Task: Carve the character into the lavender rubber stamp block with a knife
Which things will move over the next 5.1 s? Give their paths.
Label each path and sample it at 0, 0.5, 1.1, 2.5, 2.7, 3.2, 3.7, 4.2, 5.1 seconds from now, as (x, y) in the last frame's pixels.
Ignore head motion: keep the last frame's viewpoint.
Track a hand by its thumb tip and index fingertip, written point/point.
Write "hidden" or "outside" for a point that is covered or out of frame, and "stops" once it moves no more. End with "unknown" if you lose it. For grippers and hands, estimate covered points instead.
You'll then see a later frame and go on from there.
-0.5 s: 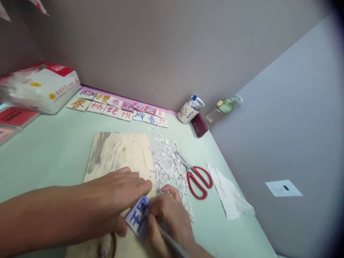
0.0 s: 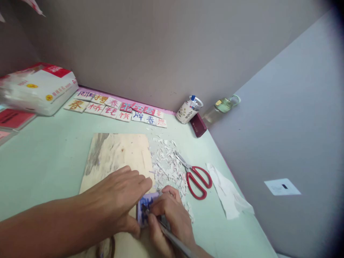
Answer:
lavender stamp block with blue character: (146, 209) (148, 206) (148, 203) (149, 206) (150, 207) (151, 206) (142, 217) (141, 217) (140, 217)
silver craft knife: (171, 237) (182, 235) (170, 241) (179, 241) (193, 225) (191, 206) (190, 219) (177, 238) (170, 242)
left hand: (131, 222)/(139, 201) (139, 203)/(143, 205) (141, 200)/(138, 208) (142, 199)/(137, 207) (142, 197)/(134, 208) (138, 182)/(136, 193) (116, 206)/(149, 203) (131, 210)/(151, 208) (134, 206)/(150, 208)
right hand: (157, 212)/(155, 223) (159, 210)/(158, 220) (157, 215)/(153, 226) (161, 225)/(157, 231) (166, 215)/(167, 218) (163, 202)/(167, 199) (159, 217)/(163, 219) (153, 223)/(155, 230) (147, 220)/(149, 224)

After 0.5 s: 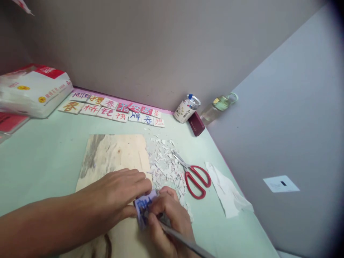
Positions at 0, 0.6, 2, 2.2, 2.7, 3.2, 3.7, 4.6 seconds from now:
lavender stamp block with blue character: (145, 208) (146, 205) (147, 207) (148, 208) (148, 208) (140, 219) (138, 220) (137, 219)
silver craft knife: (180, 237) (167, 244) (177, 243) (191, 226) (189, 206) (188, 220) (174, 240) (168, 244)
left hand: (137, 205)/(140, 207) (139, 202)/(135, 210) (139, 201)/(134, 209) (139, 199)/(131, 210) (135, 184)/(133, 195) (112, 209)/(147, 205) (128, 212)/(149, 210) (131, 208)/(147, 209)
right hand: (156, 212)/(155, 222) (154, 217)/(150, 229) (158, 228)/(154, 234) (164, 216)/(164, 220) (160, 204)/(164, 200) (156, 219)/(160, 221) (150, 225)/(152, 233) (144, 223)/(146, 227)

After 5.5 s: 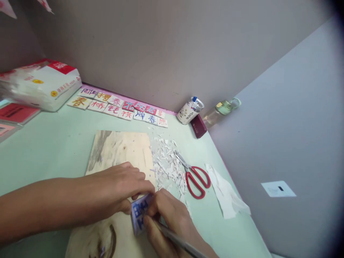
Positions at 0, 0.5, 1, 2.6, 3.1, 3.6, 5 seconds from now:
lavender stamp block with blue character: (141, 212) hidden hidden hidden hidden (144, 204) (135, 208)
silver craft knife: (175, 239) (175, 238) (179, 226) (186, 231) (180, 244) (173, 246) (161, 247)
right hand: (150, 218)/(152, 223) (149, 216)/(152, 223) (148, 214)/(154, 222) (155, 214)/(160, 225) (156, 220)/(163, 229) (155, 222)/(160, 230) (152, 225)/(157, 237)

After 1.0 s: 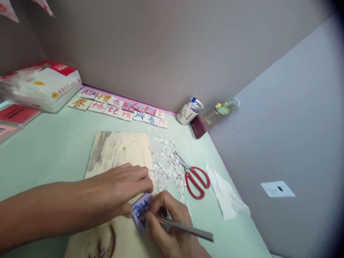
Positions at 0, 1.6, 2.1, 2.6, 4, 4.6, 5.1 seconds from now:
lavender stamp block with blue character: hidden hidden hidden (144, 205) (135, 208) (136, 209) (135, 220)
silver craft knife: (178, 226) (185, 231) (180, 244) (172, 246) (161, 247) (146, 226) (162, 240)
right hand: (148, 214)/(154, 222) (155, 214)/(159, 225) (156, 220)/(163, 229) (154, 222)/(159, 230) (151, 225)/(157, 236) (152, 226)/(147, 251) (154, 223)/(158, 243)

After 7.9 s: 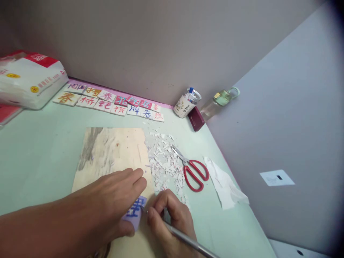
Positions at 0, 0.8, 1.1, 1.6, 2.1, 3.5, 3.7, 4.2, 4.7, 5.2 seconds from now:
lavender stamp block with blue character: (135, 211) (127, 225) (139, 233) (145, 226) (147, 223) (150, 218) (150, 217) (147, 222) (149, 221) (150, 217)
silver craft knife: (179, 234) (177, 242) (187, 234) (186, 215) (183, 241) (146, 240) (149, 234) (173, 244) (181, 245) (170, 251)
left hand: (122, 221)/(141, 203) (100, 226)/(135, 215) (123, 245)/(143, 224) (124, 235)/(143, 221) (128, 235)/(142, 219) (129, 233)/(137, 218) (124, 234)/(136, 220) (124, 231)/(137, 219) (126, 235)/(136, 222) (137, 238)/(143, 218)
right hand: (152, 208)/(161, 221) (148, 220)/(158, 231) (147, 219)/(163, 227) (157, 212)/(160, 223) (156, 220)/(159, 235) (153, 226)/(150, 241) (152, 228)/(147, 240) (158, 224)/(159, 239) (159, 223)/(164, 234) (156, 226)/(159, 242)

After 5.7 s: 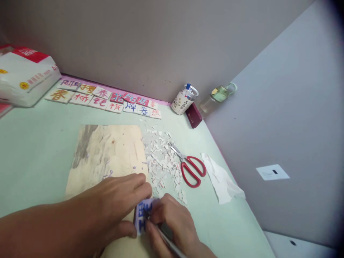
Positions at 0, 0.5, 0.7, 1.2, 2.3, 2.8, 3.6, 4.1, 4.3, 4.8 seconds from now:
silver craft knife: (168, 242) (170, 242) (171, 242) (159, 248) (196, 232) (191, 227) (189, 236) (177, 242) (170, 244) (171, 242)
left hand: (123, 224)/(140, 214) (122, 224)/(139, 211) (121, 223)/(140, 210) (123, 225)/(139, 212) (131, 203)/(134, 218) (134, 201)/(134, 205) (134, 201)/(133, 207) (136, 200)/(134, 208) (137, 199)/(134, 207) (130, 203)/(148, 202)
right hand: (152, 222)/(152, 234) (153, 226)/(154, 238) (156, 222)/(154, 234) (149, 226)/(148, 242) (161, 214)/(165, 222) (159, 215)/(169, 225) (154, 218)/(162, 229) (152, 220)/(155, 233) (151, 221)/(151, 236) (149, 222)/(151, 234)

